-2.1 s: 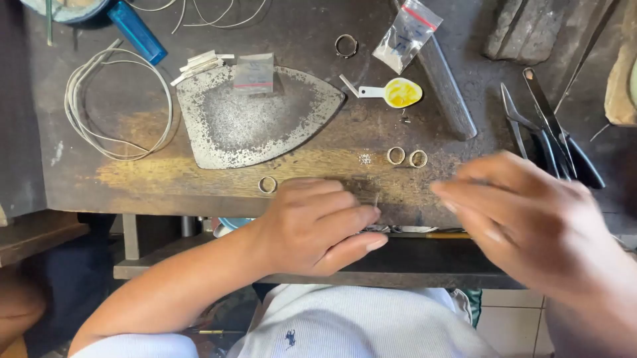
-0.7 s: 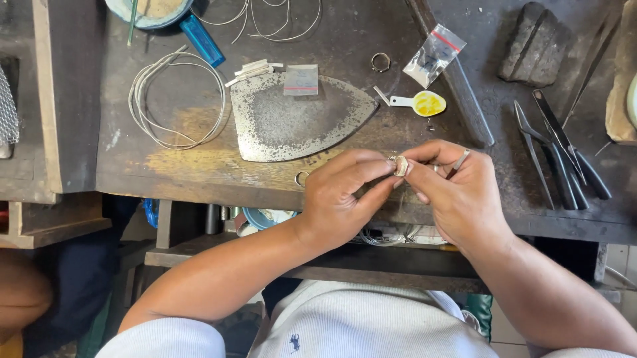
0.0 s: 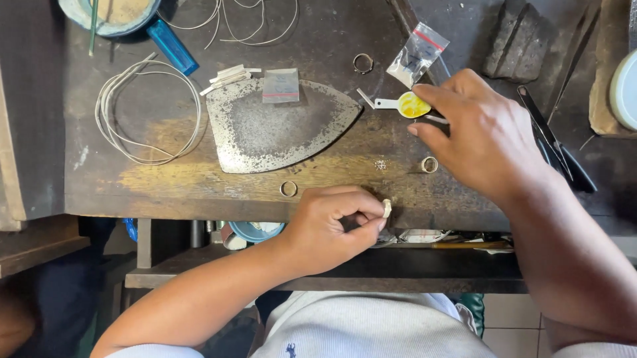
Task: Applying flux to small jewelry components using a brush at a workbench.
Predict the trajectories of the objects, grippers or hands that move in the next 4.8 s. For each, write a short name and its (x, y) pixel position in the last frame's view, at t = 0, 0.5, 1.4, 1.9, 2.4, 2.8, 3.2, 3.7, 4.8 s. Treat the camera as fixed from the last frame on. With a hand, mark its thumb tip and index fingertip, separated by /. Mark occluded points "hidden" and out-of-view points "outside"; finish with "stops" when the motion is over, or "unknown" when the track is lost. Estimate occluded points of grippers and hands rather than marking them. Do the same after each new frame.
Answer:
silver ring band: (386, 209) (383, 206) (382, 197) (381, 195) (381, 194) (382, 192) (383, 191) (381, 187) (384, 192)
thin brown paintbrush: (438, 119) (425, 142) (460, 144) (469, 129) (474, 123) (459, 120) (457, 121) (485, 137) (440, 183)
small white flux spoon: (407, 104) (395, 132) stops
left hand: (381, 216)/(382, 220) (384, 214)/(381, 210) (375, 196)/(383, 190) stops
right hand: (417, 129)/(419, 88) (396, 153)/(406, 110) (450, 137)/(444, 140) (460, 125)/(458, 124) (463, 118)/(458, 123) (448, 115)/(449, 123) (444, 117)/(447, 123) (480, 128)/(471, 140) (439, 181)/(434, 182)

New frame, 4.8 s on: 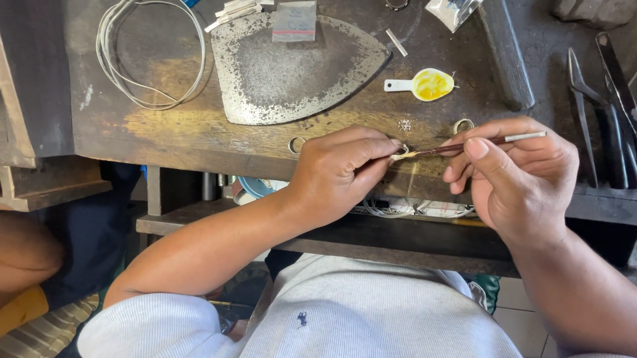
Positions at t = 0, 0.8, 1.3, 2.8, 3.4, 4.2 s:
thin brown paintbrush: (470, 146) (469, 147) (475, 146) (518, 116) (481, 142) (476, 144)
right hand: (468, 143)/(462, 145) (467, 143)/(462, 142) (468, 150)/(466, 142) (516, 113)/(518, 116) (479, 140)/(479, 138) (475, 145)/(476, 140)

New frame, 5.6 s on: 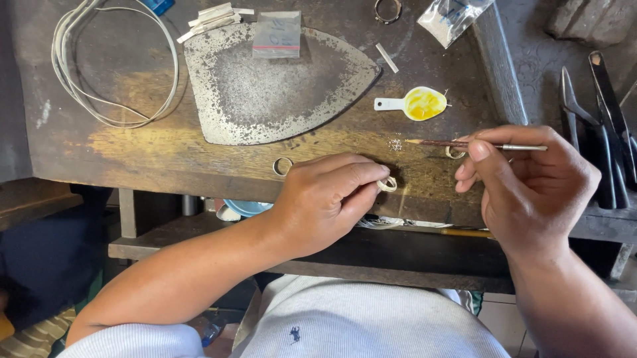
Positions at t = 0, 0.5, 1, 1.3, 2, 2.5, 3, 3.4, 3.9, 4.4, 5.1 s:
thin brown paintbrush: (476, 145) (476, 143) (468, 142) (475, 143) (467, 166) (469, 164) (470, 166) stops
right hand: (474, 142)/(478, 142) (475, 140)/(478, 140) (469, 138)/(474, 138) (472, 141)/(479, 139) (482, 163)/(473, 166) (479, 164)/(476, 165) (479, 167)/(475, 160) (480, 167)/(474, 160) (490, 161)/(480, 174) stops

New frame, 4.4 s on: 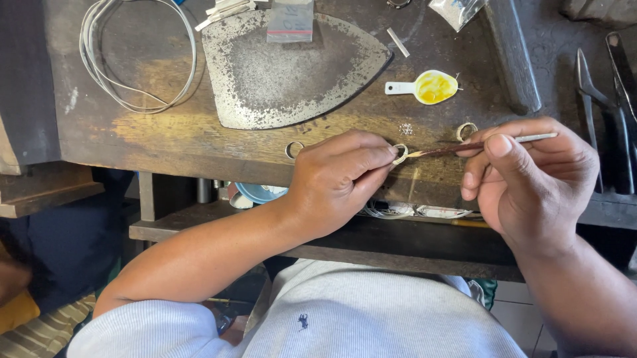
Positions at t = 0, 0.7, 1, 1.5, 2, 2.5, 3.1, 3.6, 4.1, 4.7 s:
right hand: (496, 138)/(493, 153) (495, 139)/(492, 152) (497, 139)/(494, 152) (492, 139)/(490, 154) (495, 139)/(489, 156) (499, 138)/(488, 153) (486, 146)/(483, 155) (487, 146)/(484, 155) (489, 146)/(483, 155) (493, 144)/(487, 157)

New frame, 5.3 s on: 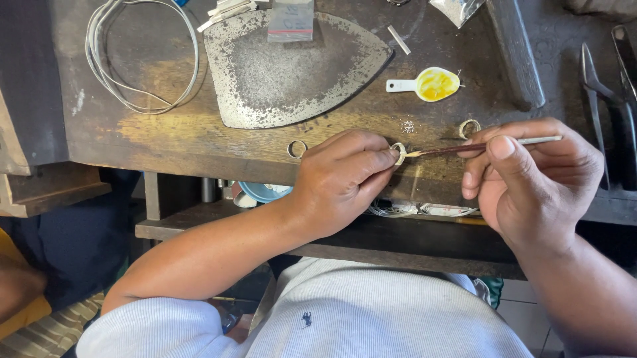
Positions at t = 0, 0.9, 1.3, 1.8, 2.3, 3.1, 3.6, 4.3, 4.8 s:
silver ring band: (398, 153) (398, 153) (398, 154) (396, 155) (382, 149) (397, 165) (395, 155) (395, 148) (396, 145)
thin brown paintbrush: (484, 146) (480, 148) (482, 148) (498, 151) (492, 138) (536, 66) (522, 67) (525, 70) (497, 130)
left hand: (394, 160)/(395, 161) (395, 159)/(395, 160) (396, 158)/(393, 161) (396, 165)/(394, 163) (383, 165)/(375, 155) (388, 165)/(388, 164) (384, 155)/(386, 154) (387, 148)/(387, 148) (392, 151)/(390, 146)
right hand: (496, 139)/(490, 150) (490, 141)/(486, 150) (496, 140)/(489, 154) (524, 154)/(506, 151) (467, 136)/(438, 126) (544, 72)/(529, 59) (519, 57)/(527, 60) (527, 57)/(532, 62) (506, 126)/(506, 126)

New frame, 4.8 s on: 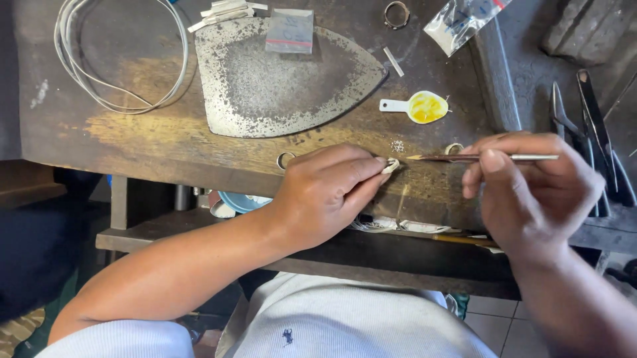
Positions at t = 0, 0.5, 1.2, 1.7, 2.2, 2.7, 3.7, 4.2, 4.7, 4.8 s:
thin brown paintbrush: (483, 157) (469, 148) (481, 157) (467, 168) (467, 169) (466, 170) (467, 172) (467, 174) (485, 167) (487, 166)
left hand: (385, 172)/(383, 166) (393, 179)/(387, 180) stops
right hand: (492, 154)/(490, 154) (473, 145)/(473, 143) (492, 158)/(489, 155) (480, 169)/(470, 164) (478, 170)/(466, 165) (475, 171)/(466, 164) (475, 173)/(470, 164) (473, 177)/(468, 165) (504, 169)/(489, 161) (504, 166)/(493, 161)

